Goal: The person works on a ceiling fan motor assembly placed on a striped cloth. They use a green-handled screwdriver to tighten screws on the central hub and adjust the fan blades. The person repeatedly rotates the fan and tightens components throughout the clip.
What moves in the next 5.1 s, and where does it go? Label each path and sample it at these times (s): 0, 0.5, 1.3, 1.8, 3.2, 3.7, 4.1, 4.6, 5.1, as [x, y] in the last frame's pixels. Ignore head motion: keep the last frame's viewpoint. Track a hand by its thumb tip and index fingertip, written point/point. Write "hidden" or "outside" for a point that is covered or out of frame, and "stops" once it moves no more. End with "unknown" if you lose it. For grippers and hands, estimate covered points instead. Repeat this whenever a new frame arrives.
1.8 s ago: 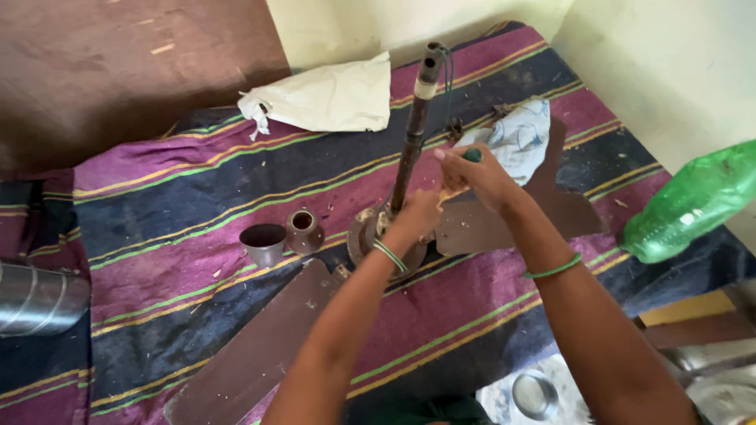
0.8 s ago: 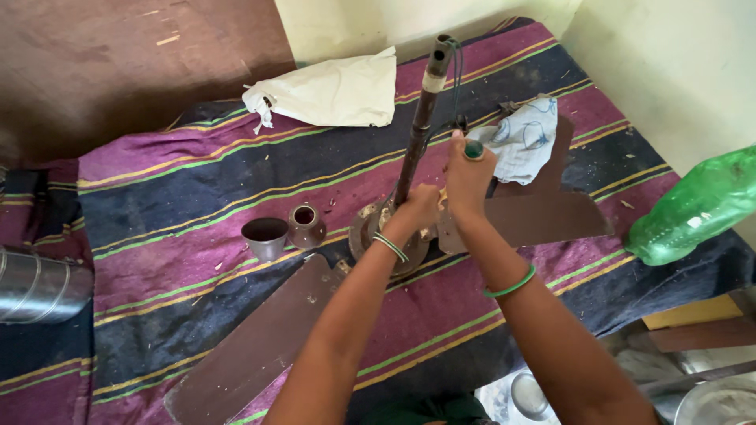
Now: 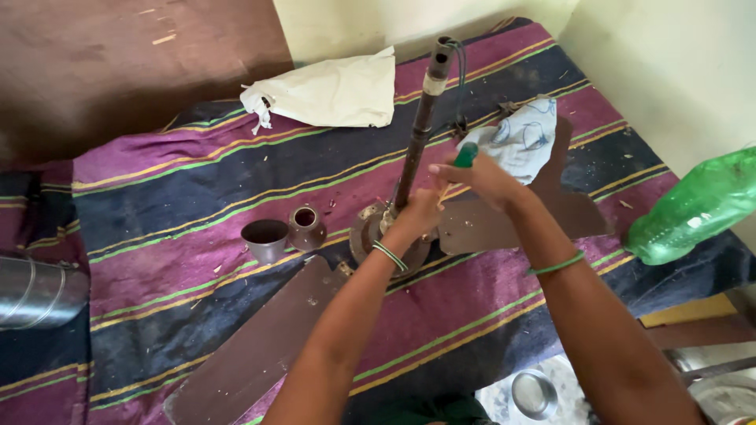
green-handled screwdriver: [458, 169] [457, 181] [452, 164] [460, 163] [478, 173] [467, 172] [462, 181] [466, 175] [475, 178]
right hand: [439, 168]/[447, 182] [449, 159]/[447, 185] [431, 158]/[436, 171] [449, 148]/[449, 172] [476, 151]/[463, 167] [445, 172]/[448, 183] [438, 187]/[446, 194] [453, 171]/[453, 184] [464, 172]/[458, 186]

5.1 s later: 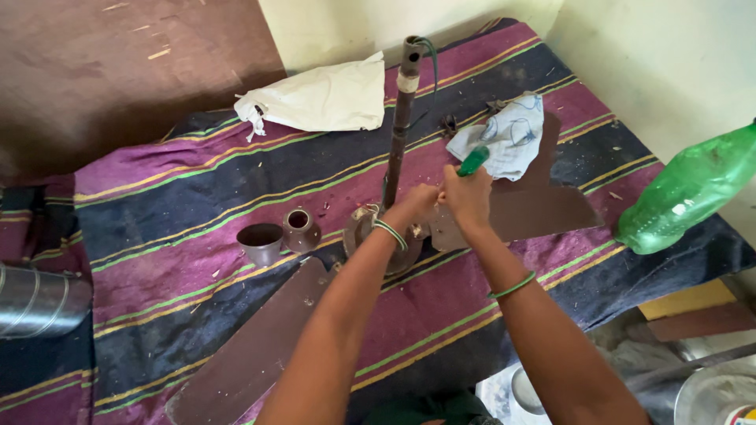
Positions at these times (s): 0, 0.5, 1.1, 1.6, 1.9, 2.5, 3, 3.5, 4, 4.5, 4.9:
green-handled screwdriver: [462, 174] [485, 216] [457, 326] [430, 366] [416, 344] [390, 318] [386, 315] [380, 324] stops
brown fan blade with metal bracket: [250, 344] [250, 344] [250, 344] [250, 344] [250, 344] [258, 343] [266, 341] [273, 343] stops
left hand: [433, 206]/[436, 202] [413, 233]/[415, 223] [399, 291]/[393, 273] [384, 314]/[375, 298] [367, 324]/[358, 307] [312, 306]/[299, 281] [297, 288]/[290, 285] [294, 289]/[291, 294] stops
right hand: [451, 168]/[446, 182] [475, 198]/[469, 209] [422, 316]/[426, 306] [416, 360]/[414, 354] [404, 339]/[399, 332] [382, 328]/[381, 316] [360, 330]/[363, 312] [385, 306]/[391, 279] [381, 290]/[385, 282] [383, 308]/[373, 291] [403, 293]/[398, 281]

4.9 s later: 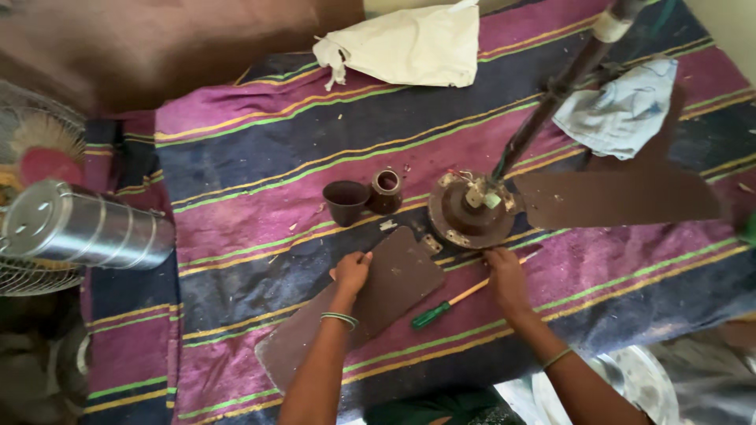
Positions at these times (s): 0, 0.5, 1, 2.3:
brown fan blade with metal bracket: [354, 306] [359, 303] [359, 304] [364, 292]
right hand: [490, 267]/[485, 254] [472, 265]/[472, 256] [467, 267]/[459, 250] [465, 267]/[463, 258]

